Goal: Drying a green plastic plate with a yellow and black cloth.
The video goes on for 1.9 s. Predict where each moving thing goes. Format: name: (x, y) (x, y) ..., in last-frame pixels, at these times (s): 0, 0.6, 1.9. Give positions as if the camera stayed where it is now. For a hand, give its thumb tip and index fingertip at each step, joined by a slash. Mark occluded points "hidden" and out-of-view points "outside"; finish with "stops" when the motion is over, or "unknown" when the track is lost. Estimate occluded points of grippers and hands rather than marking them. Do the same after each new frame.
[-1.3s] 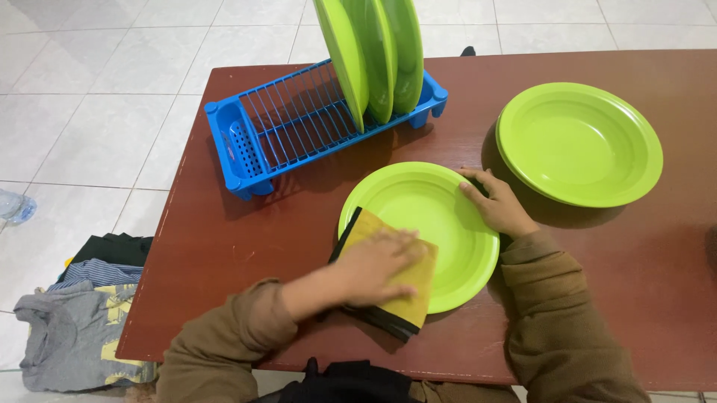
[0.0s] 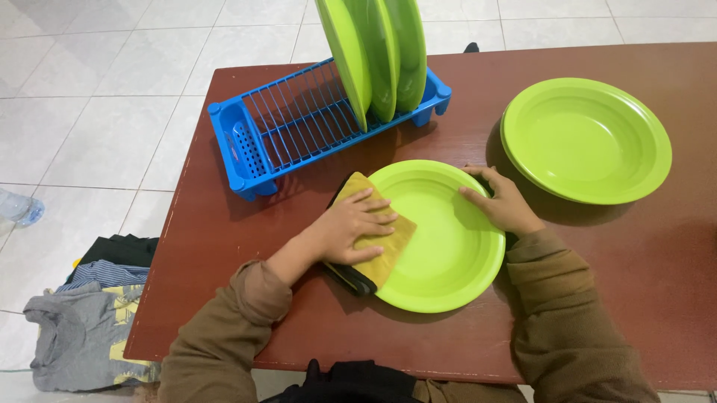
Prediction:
yellow and black cloth: (367, 233) (375, 243) (374, 252)
left hand: (381, 250)/(392, 231) (391, 263)/(404, 248) (399, 279)/(408, 255)

